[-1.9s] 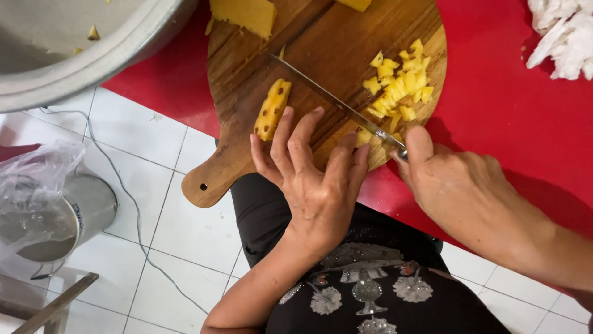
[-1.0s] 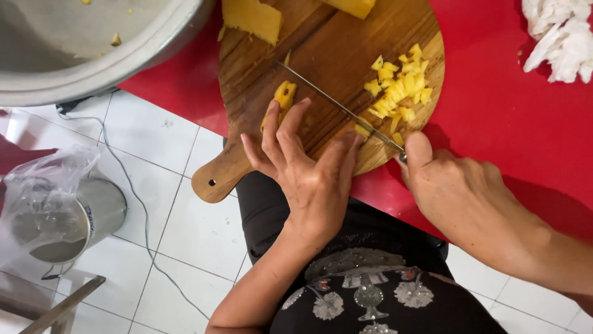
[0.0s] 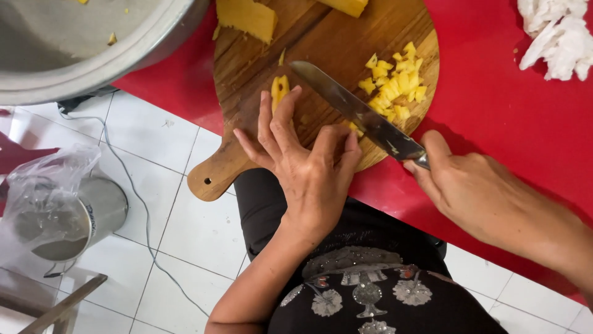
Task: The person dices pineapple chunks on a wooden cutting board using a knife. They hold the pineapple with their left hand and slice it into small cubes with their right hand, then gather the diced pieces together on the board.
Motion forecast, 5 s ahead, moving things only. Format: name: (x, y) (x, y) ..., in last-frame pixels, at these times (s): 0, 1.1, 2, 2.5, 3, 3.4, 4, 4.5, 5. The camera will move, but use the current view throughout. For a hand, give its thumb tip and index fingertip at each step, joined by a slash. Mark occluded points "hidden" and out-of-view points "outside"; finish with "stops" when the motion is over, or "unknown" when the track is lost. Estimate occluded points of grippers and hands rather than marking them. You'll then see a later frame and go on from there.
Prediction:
kitchen knife: (371, 122) (371, 117) (350, 107) (374, 149) (379, 109) (369, 125) (366, 128) (344, 109) (354, 128)
brown-spotted pineapple strip: (279, 96) (279, 96) (279, 96) (273, 110) (330, 130) (337, 136) (320, 130) (324, 135) (313, 132)
left hand: (353, 131)/(343, 143) (347, 133)/(344, 145) (355, 123)/(344, 143) (285, 119)/(266, 112) (325, 142)/(313, 132) (338, 148)/(322, 136) (330, 139)/(315, 135) (334, 145)/(318, 134) (332, 140)/(317, 134)
right hand: (409, 175)/(431, 178) (412, 172)/(436, 168) (388, 158)/(407, 155) (419, 197)/(439, 189) (422, 163)/(447, 162) (411, 176)/(435, 169) (410, 187)/(439, 182) (379, 156)/(401, 152) (397, 177)/(424, 176)

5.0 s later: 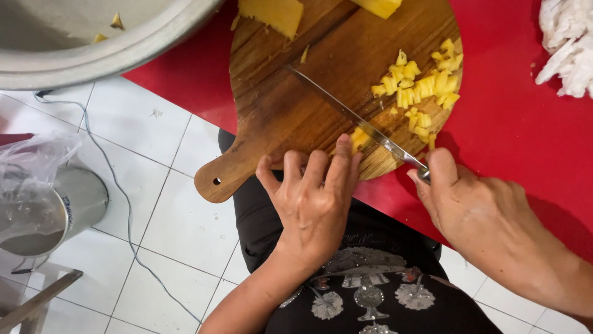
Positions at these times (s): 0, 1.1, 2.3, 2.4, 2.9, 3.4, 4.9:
kitchen knife: (372, 132) (358, 127) (379, 114) (373, 125) (377, 146) (374, 146) (372, 149)
left hand: (356, 145)/(344, 138) (364, 147)/(350, 140) (361, 143)/(349, 139) (370, 153)/(346, 134) (353, 149)/(340, 148) stops
right hand: (415, 184)/(444, 185) (405, 167)/(427, 174) (418, 168)/(444, 167) (413, 174)/(439, 172) (420, 202)/(446, 203) (415, 203)/(443, 197) (424, 199)/(448, 194)

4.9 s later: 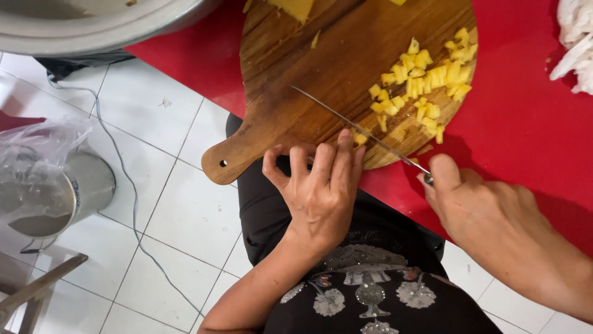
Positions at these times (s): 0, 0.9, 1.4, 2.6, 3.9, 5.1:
kitchen knife: (378, 141) (370, 140) (348, 125) (345, 141) (397, 106) (414, 106)
brown-spotted pineapple strip: (359, 138) (354, 141) (351, 140) (342, 137) hidden hidden
left hand: (360, 139)/(345, 133) (352, 145)/(343, 141) (340, 138)/(339, 156) (347, 145)/(343, 153) (366, 112)/(353, 114) (269, 6)/(290, 21)
right hand: (427, 193)/(452, 188) (417, 193)/(442, 190) (398, 172)/(414, 167) (408, 177)/(428, 178) (437, 164)/(461, 159) (463, 127)/(490, 105)

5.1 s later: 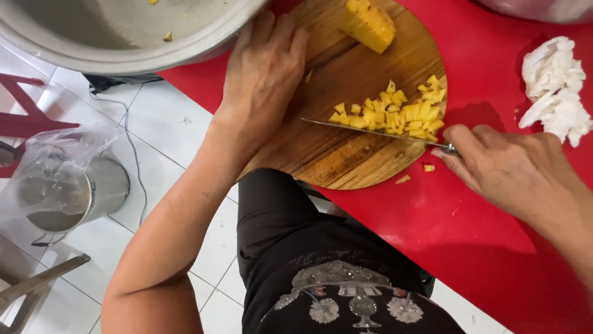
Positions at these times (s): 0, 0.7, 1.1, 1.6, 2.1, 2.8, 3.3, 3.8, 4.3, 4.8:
kitchen knife: (398, 136) (465, 108) (493, 112) (492, 114) (488, 112) (489, 110) (482, 112) (483, 108) (430, 134) (397, 153)
flat pineapple slab: (288, 98) (288, 98) (288, 98) (288, 98) (288, 98) (288, 98) (288, 98) (288, 98) (288, 99) (300, 129)
left hand: (274, 44)/(290, 56) (421, 161)/(422, 166) (457, 167)/(446, 164) (399, 172)/(405, 170) (444, 173)/(435, 169) (436, 190)/(425, 179) (439, 183)/(424, 187) (432, 134)/(429, 136) (286, 90)/(281, 73) (293, 129)/(289, 104)
right hand: (440, 158)/(464, 141) (476, 169)/(488, 160) (499, 175)/(516, 163) (499, 177)/(509, 158) (493, 179)/(509, 169) (496, 170)/(506, 158) (489, 175)/(501, 162) (491, 174)/(504, 164) (454, 202)/(463, 183) (427, 216)/(433, 211)

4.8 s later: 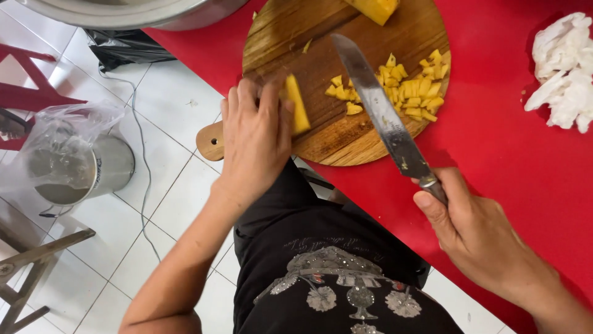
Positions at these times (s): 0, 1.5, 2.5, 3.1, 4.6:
kitchen knife: (394, 135) (366, 143) (354, 144) (329, 114) (345, 130)
flat pineapple slab: (295, 104) (319, 117) (321, 121) (311, 126) (305, 132)
left hand: (286, 101)/(283, 75) (299, 107)/(292, 125) (304, 109)/(295, 123) (293, 116)/(282, 127) (323, 147)/(277, 118)
right hand: (420, 199)/(428, 196) (397, 199)/(415, 195) (385, 205)/(408, 203) (361, 164)/(378, 160) (387, 195)/(396, 174)

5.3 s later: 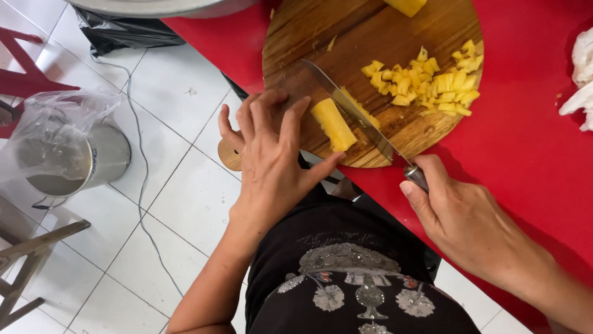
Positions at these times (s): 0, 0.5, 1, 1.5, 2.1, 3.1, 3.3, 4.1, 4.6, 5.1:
kitchen knife: (371, 130) (358, 131) (363, 126) (388, 142) (371, 132) (362, 126) (392, 111) (436, 110) (433, 110) (411, 122)
flat pineapple slab: (334, 124) (339, 131) (358, 132) (360, 128) (358, 134) (350, 141) (350, 143) (381, 121) (356, 83) (364, 127)
left hand: (347, 151)/(306, 103) (355, 148)/(327, 115) (350, 128)/(330, 129) (352, 124)/(334, 123) (344, 129)/(331, 123) (345, 148)/(323, 128) (332, 152)/(332, 120) (349, 85)/(353, 112) (336, 58)/(338, 73) (349, 133)/(345, 125)
right hand: (406, 190)/(413, 170) (397, 188)/(400, 172) (399, 184)/(405, 167) (435, 203)/(447, 193) (410, 190)/(434, 184) (408, 178)/(422, 166) (427, 179)/(445, 174) (457, 178)/(469, 166) (458, 179)/(470, 168) (441, 185)/(460, 183)

